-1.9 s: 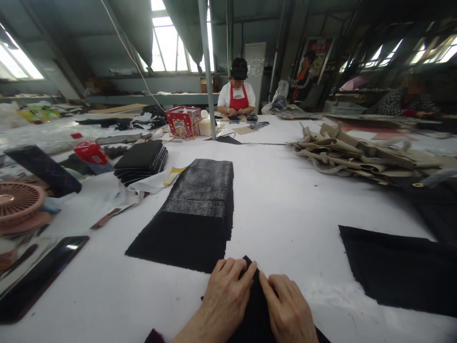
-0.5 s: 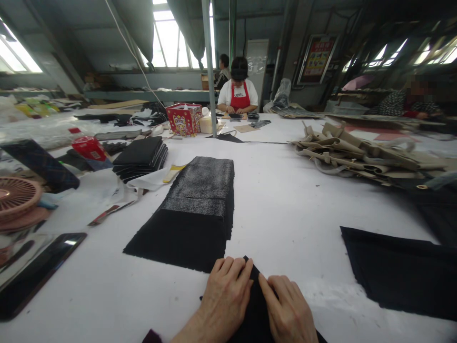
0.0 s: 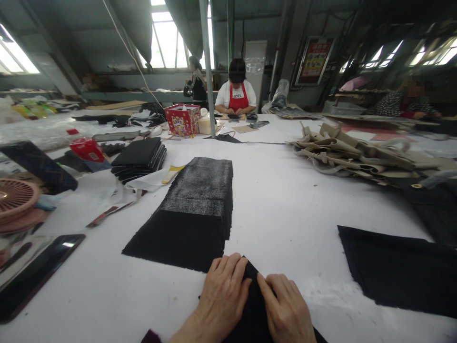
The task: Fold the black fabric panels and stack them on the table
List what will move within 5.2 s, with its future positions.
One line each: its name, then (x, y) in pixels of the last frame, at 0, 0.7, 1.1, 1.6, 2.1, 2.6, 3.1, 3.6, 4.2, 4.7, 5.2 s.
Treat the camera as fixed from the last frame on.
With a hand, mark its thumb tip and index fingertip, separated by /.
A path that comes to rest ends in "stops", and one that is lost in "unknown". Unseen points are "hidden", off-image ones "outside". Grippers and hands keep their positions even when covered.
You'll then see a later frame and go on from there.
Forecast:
black fabric panel: (254, 316) (256, 322) (258, 332) (264, 337) outside outside outside outside outside outside outside
left hand: (244, 277)/(249, 263) (249, 279)/(257, 264) (248, 278)/(254, 261) (249, 268)/(262, 254) (247, 271)/(266, 258) (248, 276)/(271, 267) (252, 283)/(277, 276) (258, 290)/(285, 286) (265, 303)/(295, 302) (277, 320)/(305, 318) (289, 338)/(320, 333)
right hand: (269, 290)/(257, 275) (269, 290)/(258, 276) (270, 287)/(260, 277) (270, 276)/(261, 271) (276, 282)/(267, 276) (289, 299)/(277, 294) (303, 318)/(288, 308) (317, 337)/(299, 316) outside/(308, 328) outside/(319, 340) outside

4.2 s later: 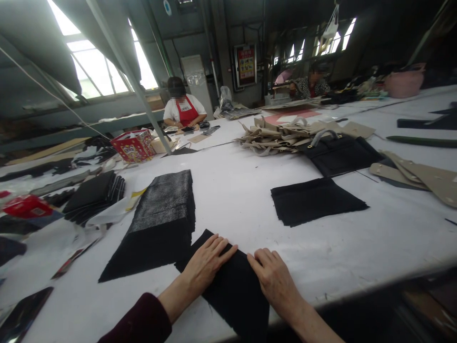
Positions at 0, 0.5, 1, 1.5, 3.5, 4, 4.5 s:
black fabric panel: (233, 289) (238, 291) (244, 290) (247, 291) (226, 275) (224, 276) (263, 245)
left hand: (221, 258)/(239, 247) (229, 264)/(246, 253) (237, 270)/(254, 257) (240, 272)/(258, 260) (202, 252)/(217, 237) (209, 239)/(210, 237) (243, 238)/(239, 238)
right hand: (257, 264)/(247, 257) (263, 268)/(253, 261) (268, 270)/(257, 261) (270, 274)/(259, 262) unknown

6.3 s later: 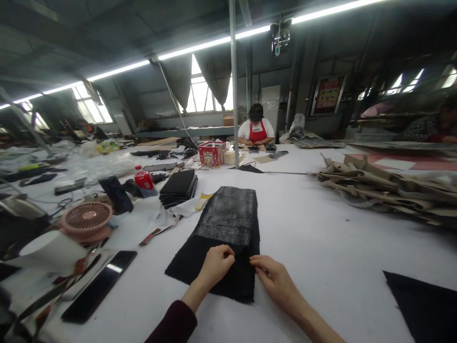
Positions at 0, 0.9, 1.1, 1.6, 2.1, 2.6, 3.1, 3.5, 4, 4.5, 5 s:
black fabric panel: (213, 269) (152, 279) outside outside outside outside outside outside outside outside outside
left hand: (231, 258)/(236, 260) (160, 250)/(164, 245) outside (290, 340)/(301, 335) (285, 321)/(302, 307) (281, 316)/(301, 304) (280, 315)/(298, 302) (284, 315)/(295, 298) (288, 320)/(302, 310) (288, 331)/(305, 318) (294, 342)/(313, 329)
right hand: (258, 267)/(248, 265) (264, 266)/(258, 267) (298, 285)/(287, 301) (313, 328)/(303, 319) (316, 338)/(301, 313) (314, 339)/(299, 312) (314, 339)/(299, 312) (315, 338)/(298, 313) (313, 338)/(298, 316) outside/(310, 334) outside

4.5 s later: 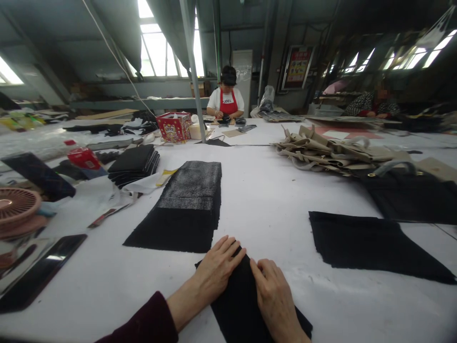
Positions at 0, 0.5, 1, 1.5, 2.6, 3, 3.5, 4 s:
black fabric panel: (244, 305) (248, 317) (254, 327) (260, 335) outside (267, 342) outside outside
left hand: (235, 264)/(248, 252) (238, 269)/(253, 257) (246, 279)/(262, 269) (251, 287)/(270, 279) (258, 300)/(290, 292) (269, 303)/(288, 291) (264, 310)/(291, 301) (258, 311)/(299, 311)
right hand: (261, 273)/(250, 261) (273, 291)/(260, 275) (291, 312)/(276, 292) (304, 327)/(287, 304) outside/(304, 322) (307, 327)/(294, 315) (306, 336)/(298, 319) outside/(305, 328)

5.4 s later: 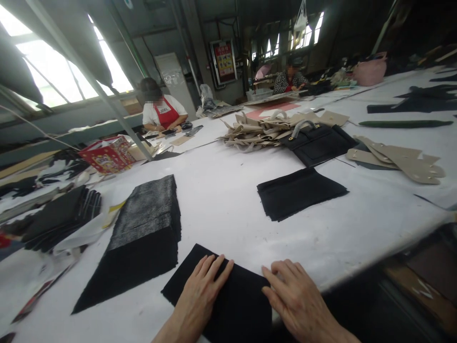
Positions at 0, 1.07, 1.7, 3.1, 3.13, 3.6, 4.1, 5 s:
black fabric panel: (232, 300) (282, 243) (293, 196) (288, 196) stops
black fabric panel: (130, 267) (130, 267) (130, 267) (126, 265) (127, 265) (123, 266) (22, 308) (194, 292)
left hand: (204, 289)/(233, 261) (257, 225)/(259, 227) (272, 182)/(275, 178) (158, 241)/(159, 243) (157, 241)/(160, 243) (149, 242)/(151, 242) outside (189, 283)/(196, 276)
right hand: (266, 285)/(257, 271) (306, 224)/(293, 218) (297, 174)/(290, 169) (240, 195)/(238, 189) (232, 199)/(230, 194) (166, 236)/(157, 242) (169, 236)/(158, 241) (200, 257)/(200, 253)

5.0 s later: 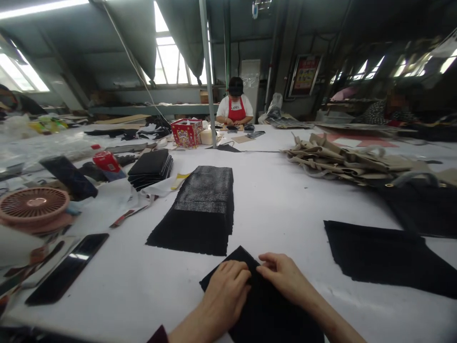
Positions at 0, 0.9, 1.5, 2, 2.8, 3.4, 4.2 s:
black fabric panel: (258, 303) (245, 297) (246, 296) (246, 296) (246, 296) (247, 305) (252, 311)
left hand: (245, 287)/(254, 285) (238, 266)/(245, 250) (238, 267)/(243, 248) (238, 266)/(243, 247) (238, 265)/(238, 246) (238, 265)/(246, 253) (240, 276)/(252, 259)
right hand: (258, 267)/(254, 261) (255, 270)/(245, 256) (254, 271)/(245, 256) (254, 271)/(244, 256) (253, 268)/(245, 256) (257, 270)/(248, 259) (272, 281)/(259, 269)

